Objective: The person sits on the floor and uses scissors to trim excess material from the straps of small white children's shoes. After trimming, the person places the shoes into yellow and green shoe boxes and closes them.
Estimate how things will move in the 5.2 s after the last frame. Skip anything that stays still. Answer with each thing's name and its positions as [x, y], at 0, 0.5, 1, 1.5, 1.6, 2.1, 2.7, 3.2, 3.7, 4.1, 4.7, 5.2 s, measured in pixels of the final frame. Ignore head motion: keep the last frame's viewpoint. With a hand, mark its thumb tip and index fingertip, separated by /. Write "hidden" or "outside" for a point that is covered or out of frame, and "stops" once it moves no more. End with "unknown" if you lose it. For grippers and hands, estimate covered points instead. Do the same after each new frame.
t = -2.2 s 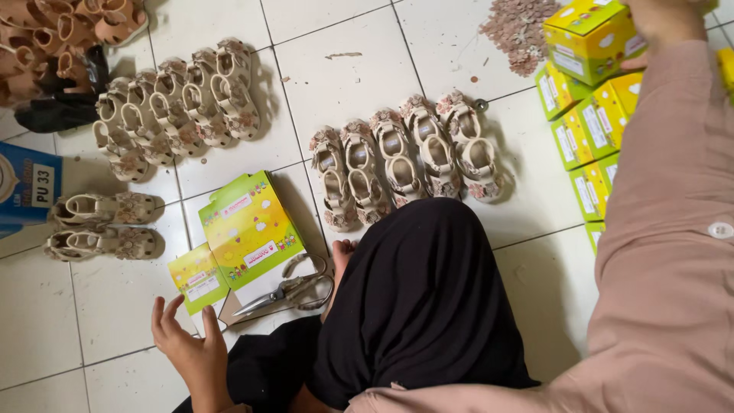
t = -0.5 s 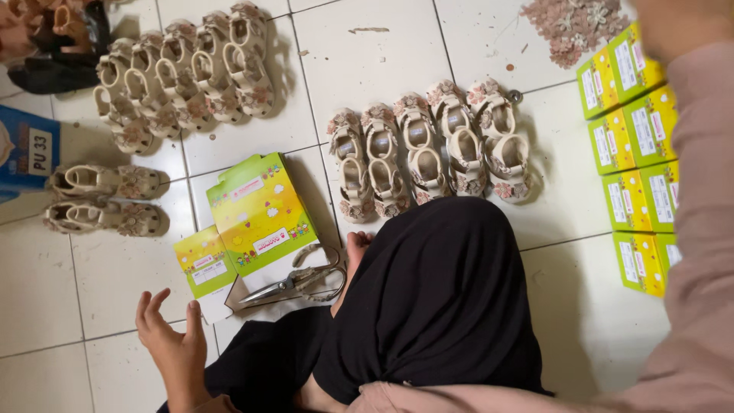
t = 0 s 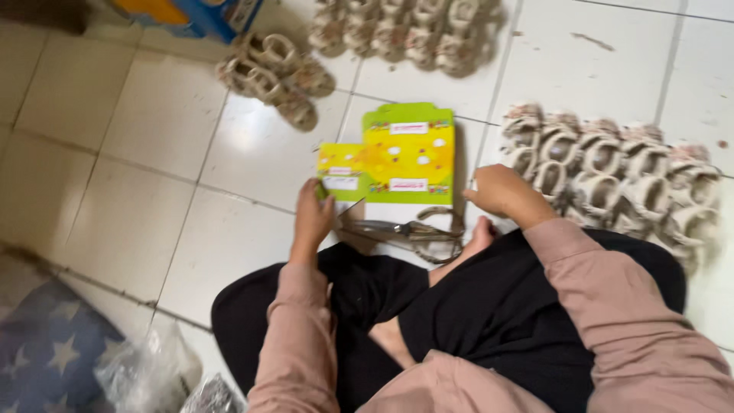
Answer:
yellow and green shoe box: [401, 166] [401, 143] [419, 117] [392, 186] [385, 183] [382, 180] [387, 184] [391, 150] [383, 153] [398, 142] stops
small white flowered child's shoe: [289, 103] [289, 103] [289, 103] [289, 103] [289, 103] [289, 103] [289, 103] [289, 103] [289, 103] [289, 103] [259, 63] [241, 131]
small white flowered child's shoe: [307, 73] [307, 73] [307, 73] [307, 73] [307, 73] [307, 73] [307, 73] [307, 73] [307, 73] [288, 46] [269, 50] [262, 136]
left hand: [335, 194]/[319, 174] [330, 209]/[293, 172] [366, 211]/[330, 177] [361, 231]/[297, 169] [356, 222]/[299, 160] [354, 197]/[303, 159] [347, 190]/[319, 167] [351, 187]/[302, 135] [243, 168]/[227, 146] [209, 139]/[207, 130] [187, 139]/[186, 131] [176, 157]/[172, 143]
right hand: [465, 190]/[474, 179] [438, 175]/[446, 164] [399, 211]/[402, 181] [375, 154]/[352, 145] [346, 163]/[333, 156] [385, 183]/[403, 142] [389, 177]/[404, 149] [407, 180]/[417, 171] [326, 177]/[341, 183] [253, 59]/[250, 44] [237, 53]/[237, 42] [218, 115]/[231, 116]

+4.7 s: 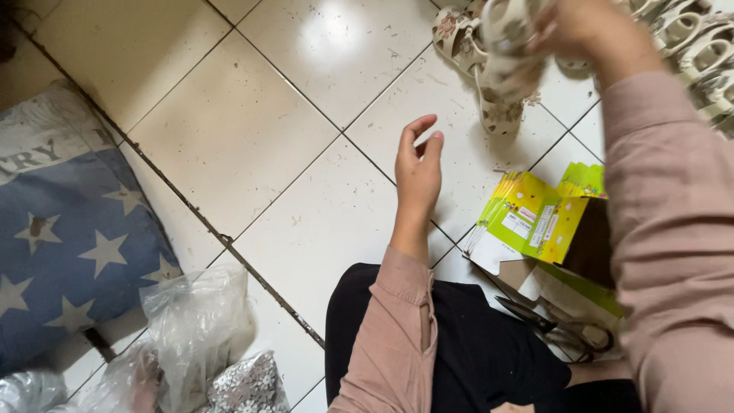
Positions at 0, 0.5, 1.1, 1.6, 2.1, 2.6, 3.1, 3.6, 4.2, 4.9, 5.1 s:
large metal scissors: [553, 326] [553, 326] [553, 326] [553, 326] [553, 326] [586, 342] [692, 355] [664, 352] [674, 362] [646, 366] [580, 366]
small white flowered child's shoe: [505, 57] [444, 127] [462, 187] [489, 221] [559, 252] [546, 266] [627, 286] [660, 307] [704, 341] [679, 332] [667, 325]
small white flowered child's shoe: [530, 52] [479, 154] [520, 303] [580, 314] [634, 354] [634, 354] [634, 354] [634, 354] hidden hidden hidden
left hand: [439, 134]/[434, 119] [411, 147]/[408, 123] [456, 198]/[458, 187] [464, 209]/[500, 192] [549, 247]/[584, 242] [576, 298]/[523, 230] [669, 323]/[562, 240] [685, 335]/[579, 245] [699, 353]/[589, 260] [582, 282]/[621, 248] [557, 252]/[636, 258]
right hand: [534, 52]/[537, 36] [474, 117]/[480, 123] [517, 291]/[518, 277] [556, 326]/[558, 314] [577, 352]/[571, 336] [629, 399]/[634, 368] [713, 406]/outside [668, 396]/[724, 365] [669, 398]/[726, 370] [636, 390]/[660, 358] [586, 389]/[589, 353]

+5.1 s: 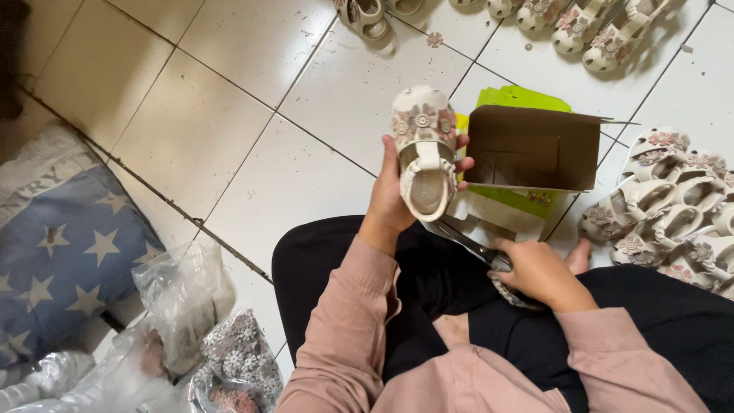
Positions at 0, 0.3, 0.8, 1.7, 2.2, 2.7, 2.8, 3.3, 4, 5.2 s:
small white flowered child's shoe: [424, 151] [429, 160] [489, 179] [520, 137] [563, 153] [563, 153] [563, 153] [563, 153] [563, 153] hidden
small white flowered child's shoe: hidden hidden hidden [436, 166] [459, 151] [552, 181] [552, 167] [522, 170] [522, 173] hidden
left hand: [381, 134]/[449, 125] [390, 139]/[456, 130] [443, 167]/[461, 134] [447, 155]/[436, 138] [438, 164]/[445, 166] [464, 156]/[472, 157] [462, 154]/[476, 134] [469, 188]/[486, 115] [469, 173]/[470, 132] [515, 198]/[509, 156]
right hand: [494, 275]/[496, 244] [501, 274]/[503, 246] [502, 243]/[522, 217] [541, 159]/[542, 146] [530, 212]/[545, 175] [566, 205]/[576, 154] [565, 198]/[570, 143] [532, 200]/[530, 155] [589, 178]/[587, 164] [537, 205]/[563, 137]

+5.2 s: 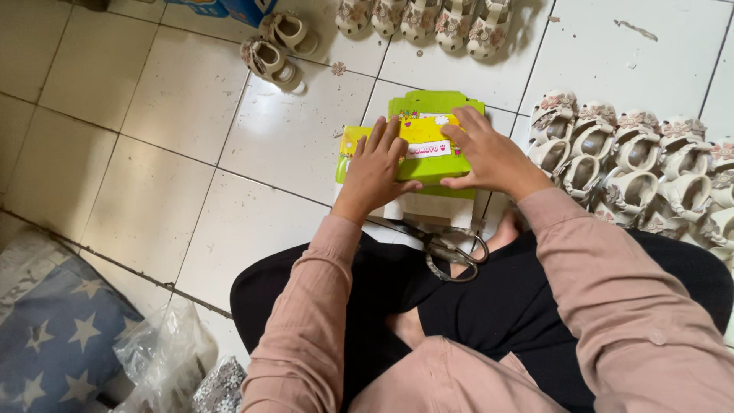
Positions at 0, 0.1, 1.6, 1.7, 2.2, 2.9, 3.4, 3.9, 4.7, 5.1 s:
yellow and green shoe box: [427, 149] [427, 148] outside outside outside outside hidden hidden hidden hidden
yellow and green shoe box: [427, 172] [427, 172] [427, 172] [427, 172] [427, 172] [427, 172] [426, 151] [428, 84] [391, 120] [325, 167]
left hand: [420, 187]/[402, 151] [421, 185]/[406, 148] [403, 192]/[394, 176] [386, 190]/[377, 173] [348, 192]/[338, 175] [347, 212]/[337, 189] [360, 189]/[338, 168] [399, 195]/[369, 171] [398, 206]/[378, 171] [378, 197]/[371, 173]
right hand: [443, 187]/[441, 123] [445, 185]/[434, 129] outside outside outside [730, 271]/outside [466, 184]/[476, 184] [418, 211]/[425, 176] [409, 209]/[410, 193] [395, 236]/[376, 208]

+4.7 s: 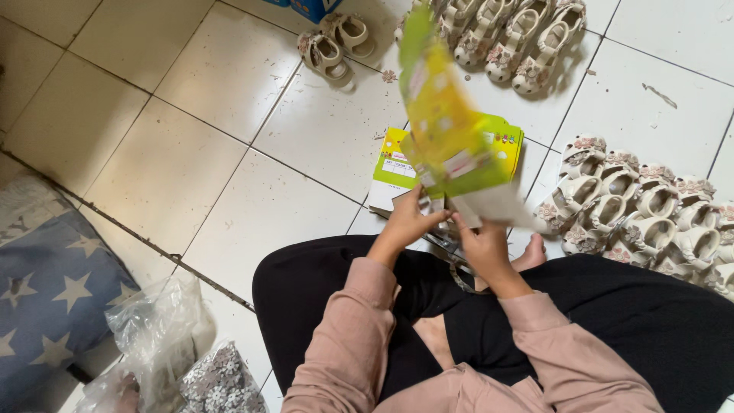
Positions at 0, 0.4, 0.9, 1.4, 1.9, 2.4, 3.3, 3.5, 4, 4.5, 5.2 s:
yellow and green shoe box: [453, 132] [384, 164] [423, 130] [414, 132] [517, 115] [455, 179] [446, 179] [448, 187] [451, 184] [461, 165] [470, 154]
left hand: [446, 214]/[427, 179] [421, 204]/[416, 180] [455, 207]/[455, 185] [443, 203]/[443, 202] [445, 196]/[409, 153] [433, 195]/[392, 145] [417, 172]/[399, 154] [404, 165]/[401, 156] [416, 173]/[405, 162] [438, 196]/[428, 131] [303, 124]/[305, 115]
right hand: [457, 219]/[461, 203] [452, 239]/[444, 208] [451, 226]/[454, 197] [452, 212]/[451, 192] [561, 154]/[558, 144] [445, 143]/[438, 140] [517, 141]/[518, 124] [489, 156]/[474, 152] [487, 175]/[486, 157] [487, 178]/[499, 175] [349, 105]/[351, 100]

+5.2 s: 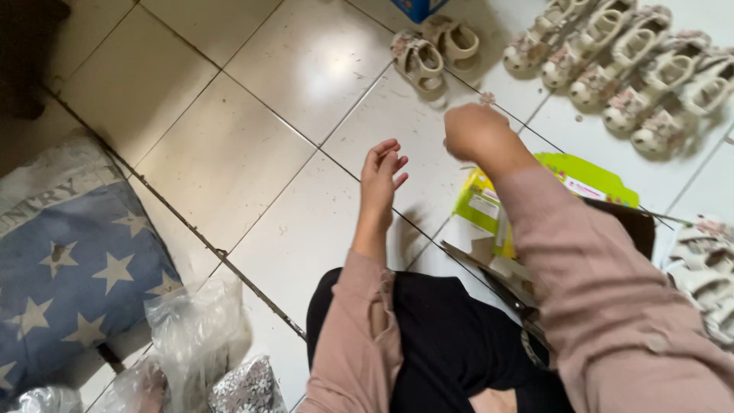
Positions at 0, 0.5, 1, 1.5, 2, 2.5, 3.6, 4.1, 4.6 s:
large metal scissors: [525, 315] [522, 312] [519, 308] [516, 304] [601, 323] [588, 350] [582, 344] [606, 364] [539, 343]
small white flowered child's shoe: [419, 63] [419, 67] [408, 183] [496, 239] [480, 251] [503, 246] [501, 248] [486, 241] [483, 240]
small white flowered child's shoe: [452, 41] [456, 52] [473, 221] [500, 240] [536, 265] hidden hidden hidden hidden
left hand: [397, 154]/[399, 141] [412, 134]/[413, 126] [378, 176]/[403, 162] [463, 240]/[529, 229] [492, 297]/[510, 247] [531, 290]/[524, 236] [533, 301]/[521, 237] [469, 247]/[527, 229] [460, 230]/[528, 226]
right hand: [455, 142]/[456, 135] [427, 83]/[430, 67] [471, 224]/[468, 207] [542, 352]/[547, 330] [618, 370]/[597, 334] outside/[590, 379] [711, 395]/[584, 376] outside/[598, 378] [549, 365]/[552, 339]

